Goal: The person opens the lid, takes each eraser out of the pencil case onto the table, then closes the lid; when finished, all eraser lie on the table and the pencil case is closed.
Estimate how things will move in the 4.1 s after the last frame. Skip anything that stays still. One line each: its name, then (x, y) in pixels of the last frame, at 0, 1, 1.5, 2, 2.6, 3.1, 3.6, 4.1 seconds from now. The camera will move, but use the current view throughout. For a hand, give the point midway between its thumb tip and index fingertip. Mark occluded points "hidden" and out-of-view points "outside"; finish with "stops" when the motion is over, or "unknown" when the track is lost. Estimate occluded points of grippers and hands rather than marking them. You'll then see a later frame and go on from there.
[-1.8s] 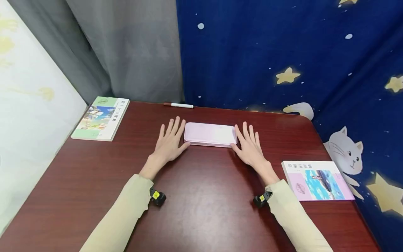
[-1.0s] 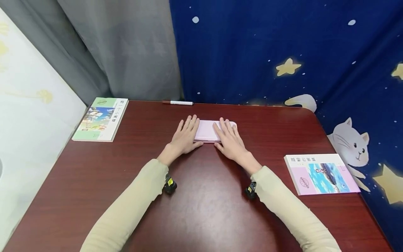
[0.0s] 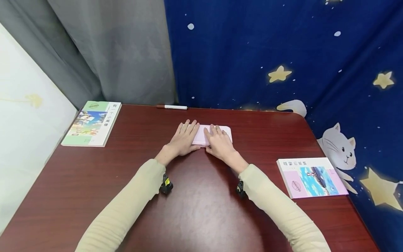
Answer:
pink pencil case with hinged lid: (205, 135) (207, 135) (206, 136) (206, 135) (206, 134) (206, 133) (206, 128) (205, 125)
left hand: (196, 135) (196, 136) (196, 136) (189, 135) (182, 129) (180, 123) stops
right hand: (202, 138) (203, 137) (203, 137) (207, 139) (226, 131) (227, 126) (225, 124) (224, 123)

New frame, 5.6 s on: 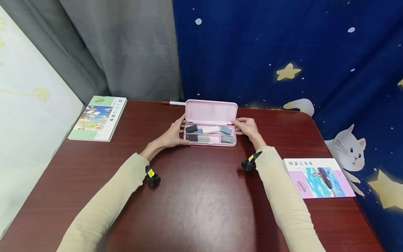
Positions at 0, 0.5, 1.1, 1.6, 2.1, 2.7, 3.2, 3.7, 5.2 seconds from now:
right hand: (230, 120) (229, 120) (229, 121) (230, 123) (227, 129) (222, 138) (221, 138) (222, 139) (222, 134)

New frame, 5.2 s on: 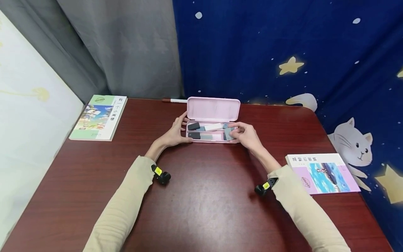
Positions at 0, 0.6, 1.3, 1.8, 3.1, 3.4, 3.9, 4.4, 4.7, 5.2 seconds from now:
gray-blue eraser: (229, 134) (211, 150) (198, 154) (194, 153) stops
right hand: (225, 131) (208, 148) (194, 152) (190, 151) (191, 150) (191, 150) (191, 149) (196, 149) (199, 149) (214, 138)

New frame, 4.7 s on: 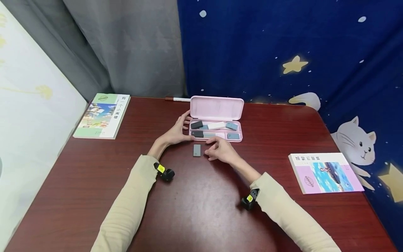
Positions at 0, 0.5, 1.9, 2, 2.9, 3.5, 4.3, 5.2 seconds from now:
blue eraser: (232, 126) (232, 126) (230, 125) (230, 125) (231, 125) (231, 128) (227, 132) (215, 144)
right hand: (202, 148) (217, 137) (226, 123) (226, 124) (229, 120) (228, 124) (225, 130) (213, 141)

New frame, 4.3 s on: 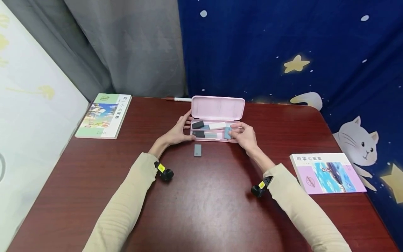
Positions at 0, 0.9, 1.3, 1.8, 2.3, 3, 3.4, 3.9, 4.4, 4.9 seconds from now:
blue eraser: (228, 132) (216, 144) (209, 149) stops
right hand: (226, 130) (214, 141) (206, 147) (204, 147) (204, 147) (205, 148) (205, 148) (207, 147) (213, 146) (229, 135)

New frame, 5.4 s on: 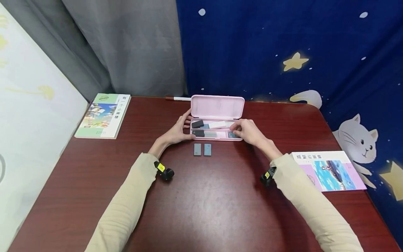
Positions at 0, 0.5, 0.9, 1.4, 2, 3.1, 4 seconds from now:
blue eraser: (232, 135) (232, 135) (232, 135) (232, 135) (232, 133) (226, 144) (218, 149)
right hand: (229, 131) (228, 134) (229, 135) (229, 135) (228, 131) (222, 140) (215, 146)

